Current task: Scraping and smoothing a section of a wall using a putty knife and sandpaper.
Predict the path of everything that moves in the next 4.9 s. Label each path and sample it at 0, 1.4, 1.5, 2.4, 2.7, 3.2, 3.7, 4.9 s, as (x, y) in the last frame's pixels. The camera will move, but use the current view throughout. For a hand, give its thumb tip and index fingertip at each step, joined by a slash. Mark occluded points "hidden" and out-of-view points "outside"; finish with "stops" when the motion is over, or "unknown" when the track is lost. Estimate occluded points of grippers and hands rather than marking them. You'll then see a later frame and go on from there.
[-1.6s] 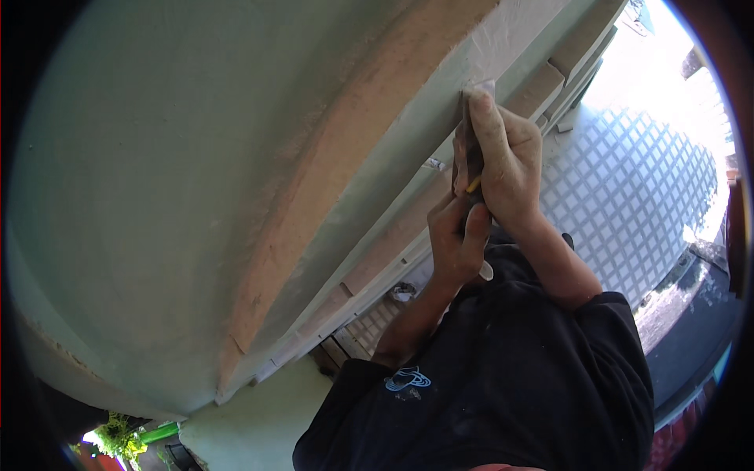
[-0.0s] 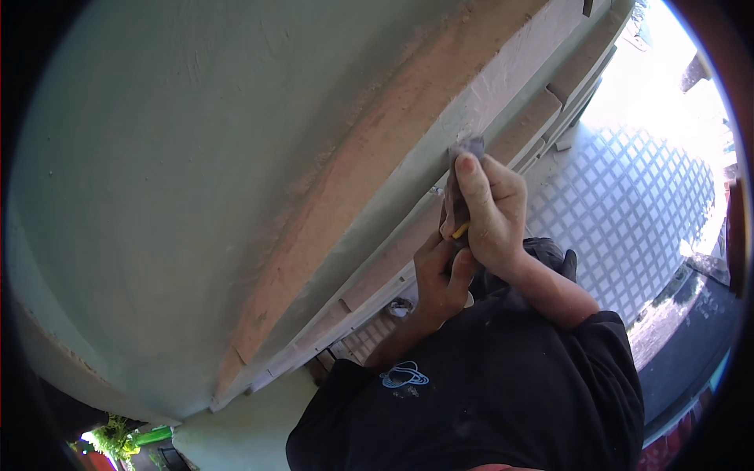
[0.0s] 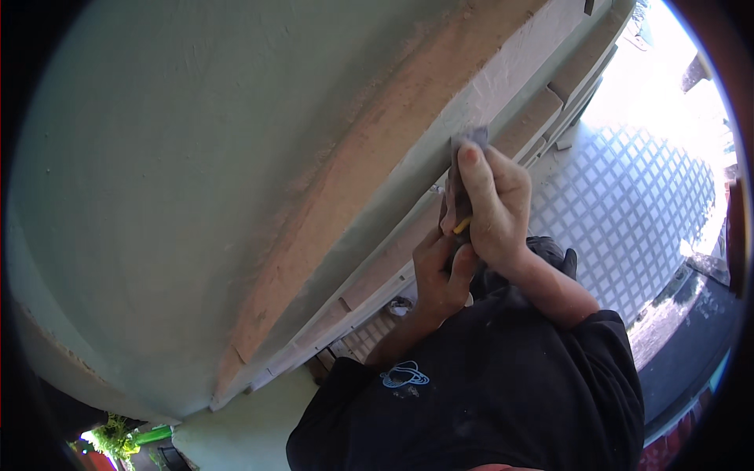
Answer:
left hand: (469, 246)/(469, 237) (465, 246)/(467, 238) (471, 237)/(472, 228) (478, 244)/(474, 251) (480, 239)/(476, 243) (475, 245)/(476, 249) (477, 241)/(480, 247) (471, 239)/(475, 221)
right hand: (461, 149)/(443, 189) (466, 147)/(444, 197) (470, 140)/(449, 198) (467, 140)/(455, 199) (472, 133)/(458, 198) (466, 145)/(453, 203) (467, 141)/(456, 200) (474, 151)/(450, 188)

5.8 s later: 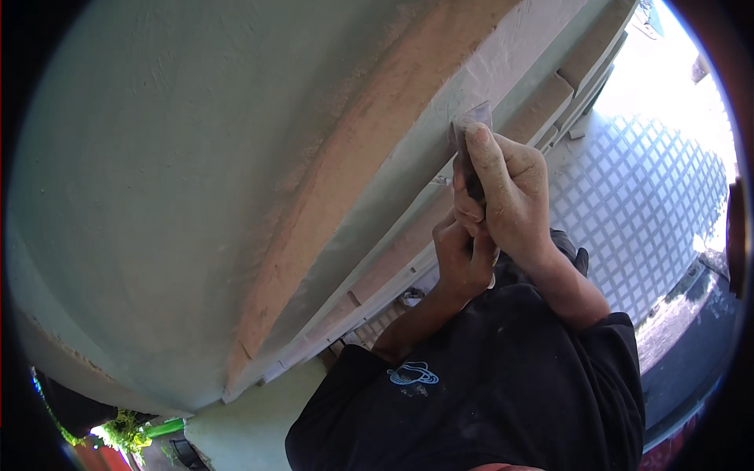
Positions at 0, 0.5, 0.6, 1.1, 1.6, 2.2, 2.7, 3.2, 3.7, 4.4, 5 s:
metal putty knife with black handle: (475, 188) (474, 186) (471, 198) (474, 191) (486, 164) (473, 196) (470, 195) (475, 172) (471, 188) (475, 199) (479, 184)
left hand: (491, 223)/(488, 227) (488, 227)/(484, 235) (487, 236)/(484, 241) (489, 224)/(489, 242) (496, 208)/(494, 221) (486, 230)/(487, 246) (486, 229)/(488, 244) (486, 207)/(487, 228) (488, 221)/(487, 237) (488, 224)/(488, 227) (495, 231)/(495, 216)
right hand: (477, 124)/(462, 187) (478, 124)/(460, 188) (477, 136)/(460, 199) (479, 126)/(463, 190) (489, 99)/(465, 169) (478, 137)/(461, 195) (475, 134)/(459, 193) (483, 96)/(462, 172) (476, 122)/(460, 187) (488, 140)/(466, 181) (485, 119)/(468, 179)

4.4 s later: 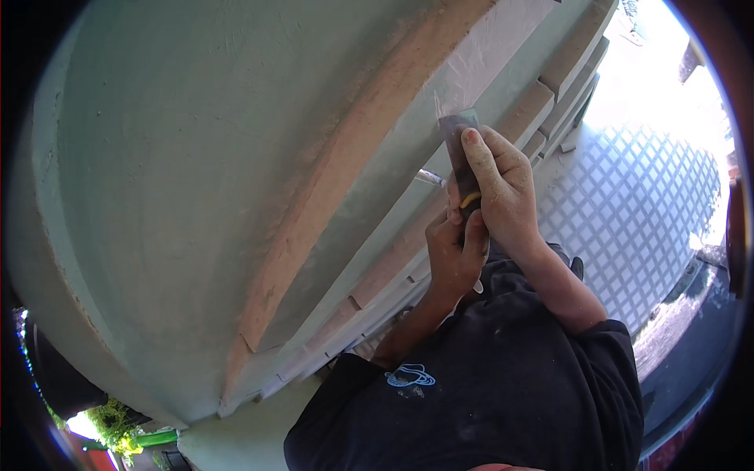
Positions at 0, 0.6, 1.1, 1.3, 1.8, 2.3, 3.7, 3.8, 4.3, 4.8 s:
metal putty knife with black handle: (467, 188) (469, 173) (465, 180) (468, 182) (468, 174) (474, 171) (474, 166) (473, 178) (477, 150) (477, 175)
left hand: (480, 213)/(481, 219) (487, 218)/(487, 208) (483, 221)/(486, 219) (487, 229)/(487, 226) (487, 217)/(488, 217) (491, 215)/(492, 208) (495, 213)/(496, 209) (493, 220)/(495, 216) (493, 197)/(496, 193) (497, 214)/(499, 213)
right hand: (473, 130)/(457, 169) (469, 110)/(458, 164) (462, 115)/(456, 168) (466, 122)/(458, 175) (463, 113)/(456, 169) (471, 103)/(463, 162) (470, 103)/(465, 163) (470, 105)/(465, 166) (472, 82)/(467, 148) (473, 110)/(468, 169)

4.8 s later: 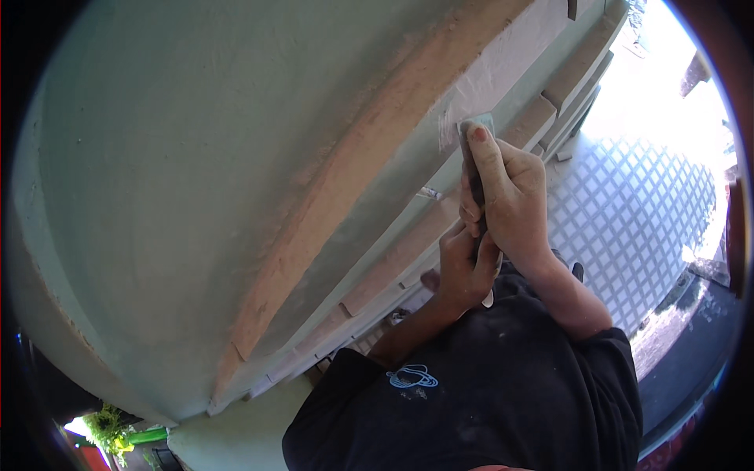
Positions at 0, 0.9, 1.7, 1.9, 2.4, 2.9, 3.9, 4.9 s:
metal putty knife with black handle: (477, 193) (471, 187) (467, 194) (471, 184) (466, 189) (471, 185) (471, 179) (477, 179)
right hand: (479, 128)/(469, 188) (475, 120)/(460, 181) (470, 128)/(457, 189) (474, 117)/(457, 180) (471, 120)/(455, 185) (478, 114)/(459, 180) (476, 106)/(457, 172) unknown

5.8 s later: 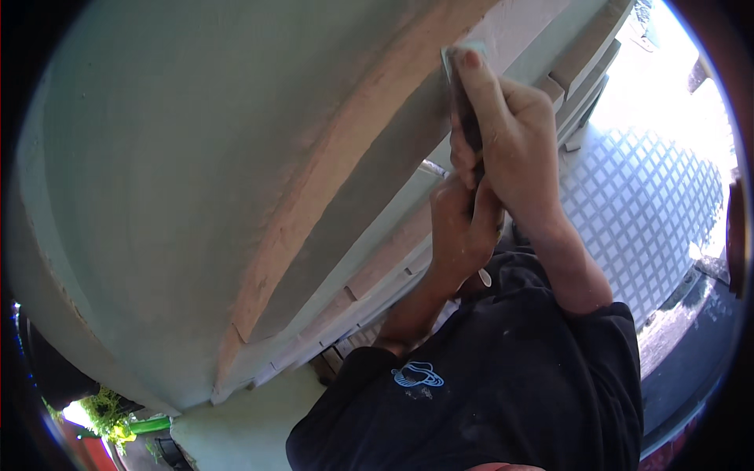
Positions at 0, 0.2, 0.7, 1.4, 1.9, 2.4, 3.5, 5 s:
metal putty knife with black handle: (472, 138) (471, 154) (479, 154) (479, 143) (475, 154) (476, 149) (467, 152) (542, 114)
left hand: (491, 185)/(493, 201) (493, 191)/(494, 208) (499, 191)/(499, 210) (495, 193)/(496, 201) (495, 190)/(497, 196) (495, 192)/(497, 205) (489, 184)/(492, 198) (511, 121)/(512, 116)
right hand: (468, 68)/(460, 138) (469, 75)/(461, 142) (474, 81)/(465, 149) (482, 61)/(470, 140) (474, 79)/(466, 148) (472, 76)/(466, 144) (466, 74)/(460, 143) (533, 103)/(533, 116)

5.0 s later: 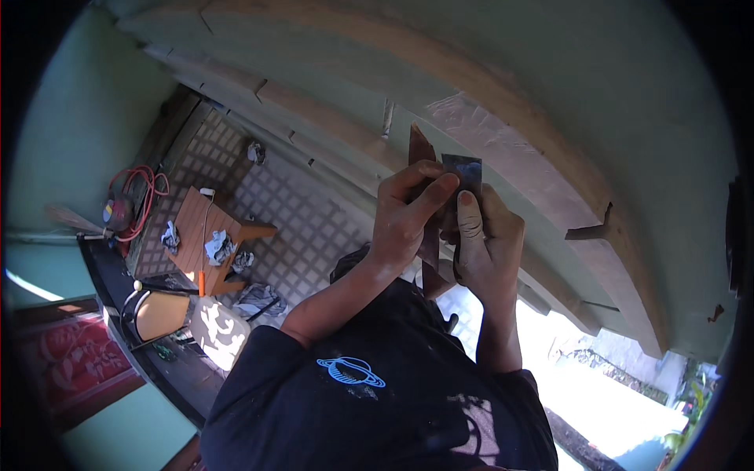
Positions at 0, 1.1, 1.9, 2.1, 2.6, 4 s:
metal putty knife with black handle: (459, 206) (463, 170) (459, 176) (458, 171) (457, 164) (464, 162)
reddish-brown sandpaper: (426, 218) (434, 124) (432, 128) (430, 121) (427, 112) (429, 107)
left hand: (446, 178)/(451, 180) (466, 143)/(470, 164) (464, 146)/(467, 157) (464, 141)/(468, 154) (459, 135)/(464, 148) (465, 126)/(467, 138)
right hand: (466, 195)/(456, 200) (476, 160)/(456, 185) (475, 158)/(451, 183) (475, 158)/(449, 185) (474, 149)/(450, 174) (476, 141)/(454, 162)

